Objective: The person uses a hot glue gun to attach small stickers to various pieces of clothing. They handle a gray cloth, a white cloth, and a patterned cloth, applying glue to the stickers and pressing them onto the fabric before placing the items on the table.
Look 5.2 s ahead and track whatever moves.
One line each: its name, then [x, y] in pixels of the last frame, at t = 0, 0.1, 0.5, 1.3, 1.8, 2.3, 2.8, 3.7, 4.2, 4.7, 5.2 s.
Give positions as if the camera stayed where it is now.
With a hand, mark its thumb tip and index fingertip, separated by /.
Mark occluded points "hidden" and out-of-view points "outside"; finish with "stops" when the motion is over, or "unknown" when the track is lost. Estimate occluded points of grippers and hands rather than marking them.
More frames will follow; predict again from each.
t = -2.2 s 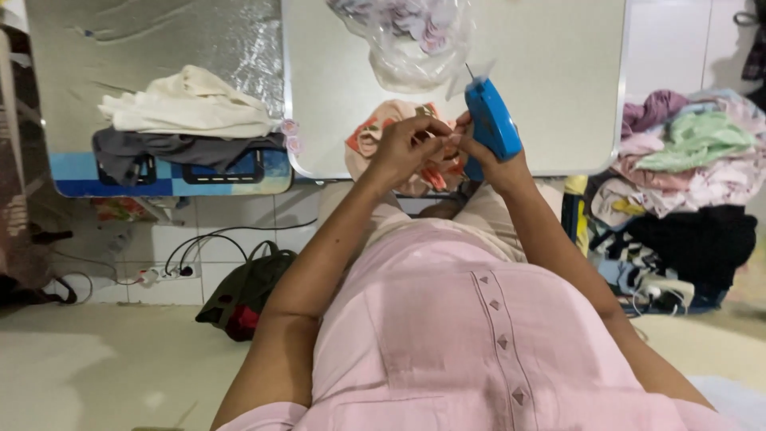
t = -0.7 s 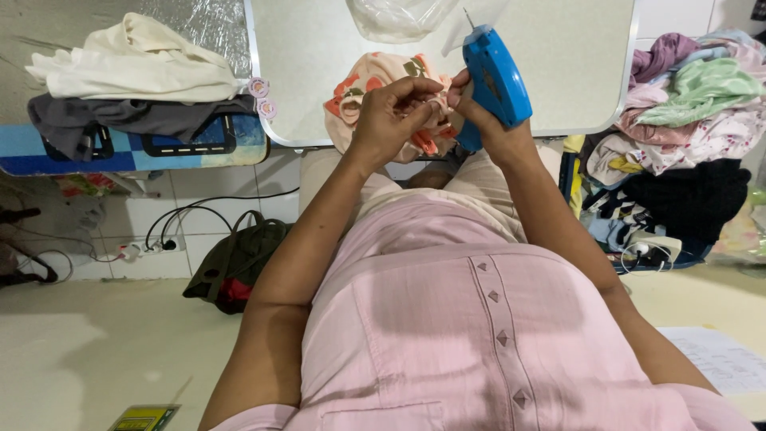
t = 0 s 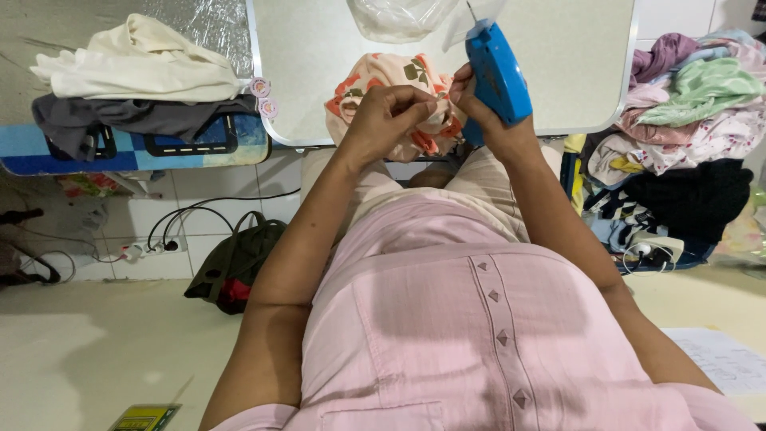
blue tagging gun: [498, 75] [501, 78] [488, 82] [484, 86] [492, 82] [480, 97] [469, 104] [523, 76] [511, 88] [515, 102] [555, 105]
peach patterned cloth: [390, 103] [392, 103] [390, 103] [388, 104] [388, 103] [388, 102] [388, 103] [409, 108] [400, 105] [402, 110] [419, 117]
left hand: [431, 109]/[437, 111] [430, 104]/[434, 105] [430, 107]/[436, 107] [432, 114]/[433, 99] [434, 110]/[432, 107] [437, 123]/[437, 116] [437, 121]/[436, 115] [433, 119]/[435, 109] [452, 111]/[454, 97] [473, 114]/[473, 109] [455, 26]/[448, 34]
right hand: [462, 103]/[464, 74] [462, 104]/[463, 75] [447, 110]/[449, 84] [443, 115]/[445, 90] [455, 105]/[458, 80] [442, 118]/[443, 114] [445, 118]/[447, 113] [490, 84]/[491, 77] [474, 100]/[475, 85] [481, 111]/[481, 104] [515, 107]/[517, 103]

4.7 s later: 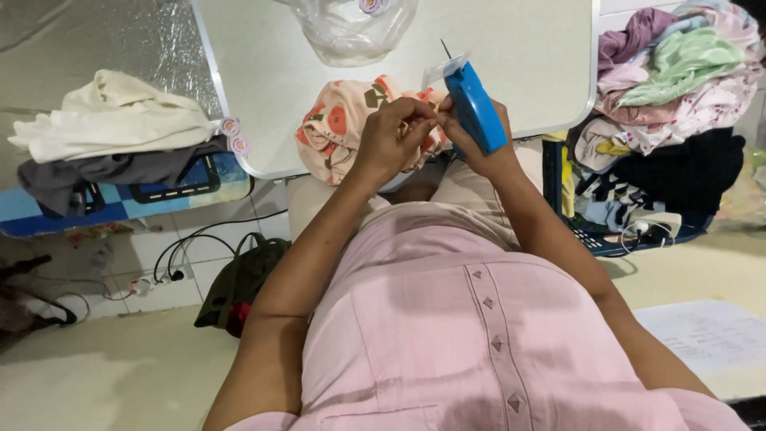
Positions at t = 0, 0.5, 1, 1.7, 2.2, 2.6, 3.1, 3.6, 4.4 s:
blue tagging gun: [475, 108] [518, 104] [514, 122] [504, 120] [512, 117] [477, 111] [497, 90] [584, 62] [543, 71]
peach patterned cloth: [369, 127] [388, 129] [388, 129] [375, 115] [384, 120] [389, 120] [403, 119] [417, 123] [406, 124]
left hand: [435, 125]/[435, 119] [410, 37]/[406, 46] [385, 12]/[389, 10] [379, 164]/[391, 132] [402, 107]/[394, 116] [408, 97]/[405, 110] [389, 87]/[391, 83] [387, 102]/[382, 106] [410, 104]/[419, 107]
right hand: [443, 120]/[442, 113] [478, 111]/[481, 106] [481, 129]/[482, 123] [471, 134]/[473, 119] [472, 134]/[479, 117] [434, 142]/[442, 108] [458, 119]/[462, 85] [525, 92]/[549, 41] [503, 96]/[504, 75]

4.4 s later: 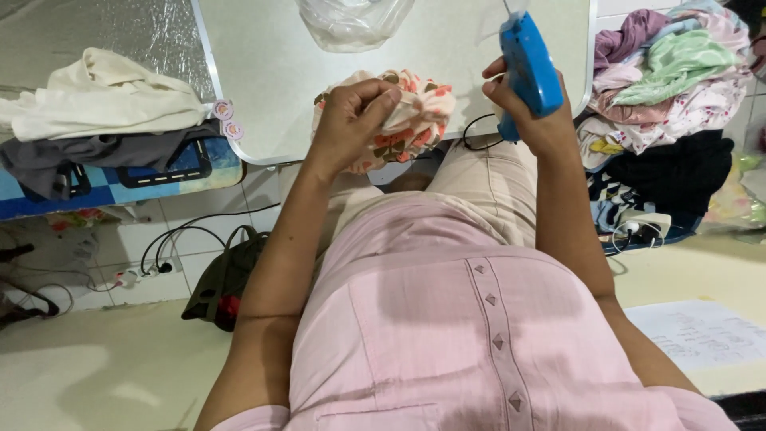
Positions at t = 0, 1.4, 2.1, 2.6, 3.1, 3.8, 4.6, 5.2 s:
blue tagging gun: [529, 67] [493, 99] [487, 98] [485, 102] [484, 100] [493, 96] [520, 124] [500, 129]
round pink paper tag: hidden hidden hidden hidden hidden [381, 31] [425, 55] [445, 74]
left hand: [397, 97]/[406, 101] [396, 106]/[403, 107] [371, 26]/[370, 16] [374, 13]/[376, 2] [365, 20]/[362, 11] [369, 35]/[385, 15] [404, 62]/[420, 53] [432, 89]/[447, 64]
right hand: [489, 91]/[491, 71] [457, 127]/[456, 114] [471, 112]/[464, 102] [469, 113]/[462, 105] [466, 111]/[460, 103] [475, 109]/[470, 98] [494, 153]/[482, 134] [475, 156]/[465, 145]

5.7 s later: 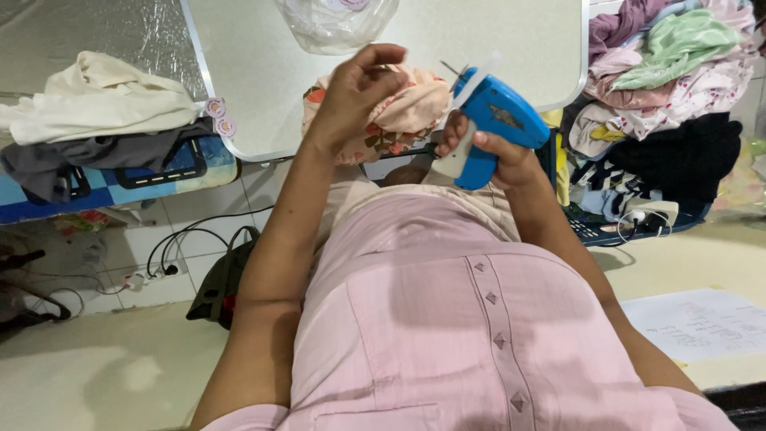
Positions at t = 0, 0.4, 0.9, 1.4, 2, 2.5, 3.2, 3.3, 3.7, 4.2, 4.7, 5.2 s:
blue tagging gun: [499, 116] [518, 110] [514, 107] [482, 107] [501, 94] [497, 119] [487, 125] [487, 125] [486, 124] [473, 127] [469, 136] [472, 133]
round pink paper tag: [461, 75] [482, 69] [477, 65] [440, 68] [461, 53] [450, 74] [435, 101] [435, 102] [435, 100] [428, 90] stops
left hand: [403, 82]/[405, 56] [387, 105]/[382, 99] [377, 102]/[380, 104] [359, 90]/[365, 83] [419, 122]/[419, 115] [400, 93]/[401, 96] [400, 97]/[402, 98] [401, 96]/[401, 99] [401, 97]/[402, 101] [408, 99]/[417, 96] [413, 107]/[419, 101] [417, 109]/[420, 103]
right hand: [475, 142]/[462, 130] [493, 133]/[481, 123] [487, 134]/[476, 125] [460, 134]/[450, 114] [474, 125]/[465, 111] [476, 157]/[464, 130] [467, 167]/[458, 140] [467, 165]/[460, 142] [463, 165]/[460, 146] [440, 162]/[437, 121] [431, 161]/[432, 143] [435, 150]/[444, 155]

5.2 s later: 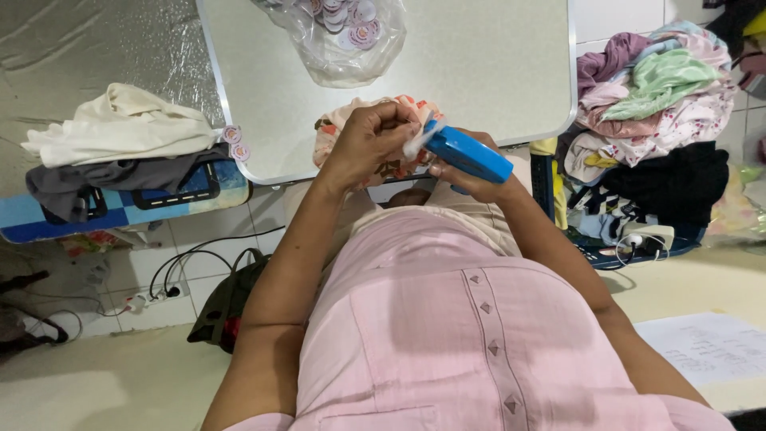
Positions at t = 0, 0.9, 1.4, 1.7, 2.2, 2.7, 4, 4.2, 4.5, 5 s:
blue tagging gun: [468, 152] [481, 147] [464, 142] [464, 141] [485, 134] [500, 137] [624, 88] [614, 88] [628, 93] [637, 94]
peach patterned cloth: [378, 136] [382, 140] [372, 140] [373, 141] [381, 139] [382, 143] [390, 114] [383, 123] [397, 128] [390, 125]
round pink paper tag: [425, 117] [359, 98] [393, 119] [414, 131] [449, 151] [464, 162] [603, 75] [590, 73] [607, 72] [620, 69]
left hand: [416, 130]/[419, 125] [328, 83]/[337, 86] [409, 129]/[416, 131] [414, 141]/[419, 142] [412, 145]/[416, 147] [431, 157]/[436, 149] [316, 144]/[307, 98] [326, 149]/[305, 97] [327, 173]/[301, 115] [281, 132]/[267, 107]
right hand: [433, 168]/[442, 173] [444, 160]/[451, 152] [429, 161]/[434, 149] [426, 163]/[433, 148] [461, 155]/[459, 142] [475, 161]/[476, 157] [606, 87]/[595, 78] [597, 85]/[584, 85] [613, 85]/[601, 83] [621, 83]/[616, 80]

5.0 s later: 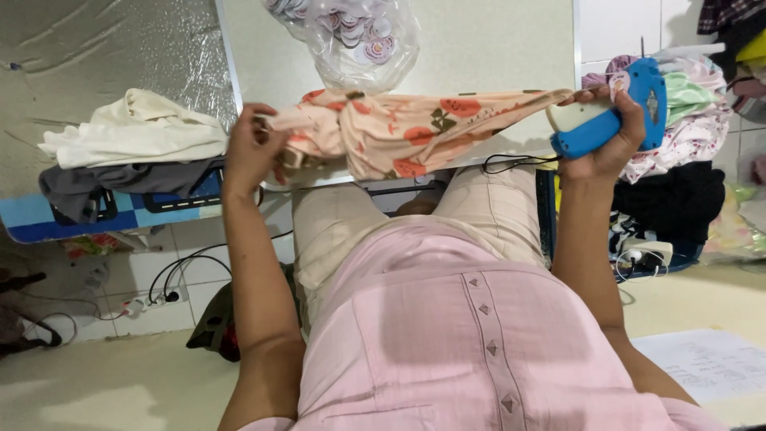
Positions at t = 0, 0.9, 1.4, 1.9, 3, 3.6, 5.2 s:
blue tagging gun: [634, 108] [631, 111] [632, 113] [632, 114] [630, 112] [627, 114] [277, 89]
peach patterned cloth: [395, 133] [392, 134] [376, 129] [388, 129] [385, 128] [387, 127] [111, 126]
round pink paper tag: [619, 84] [616, 86] [616, 88] [614, 88] [611, 87] [611, 88] [254, 113]
left hand: [287, 137]/[275, 113] [316, 159]/[312, 146] [240, 111]/[249, 113] [332, 150]/[305, 105] [340, 157]/[321, 110] [345, 149]/[321, 110] [14, 140]/outside
right hand: [619, 97]/[614, 94] [618, 97]/[617, 95] [618, 99]/[616, 94] [616, 100]/[614, 94] [613, 100]/[612, 93] [613, 100]/[613, 95] [264, 124]/[267, 115]

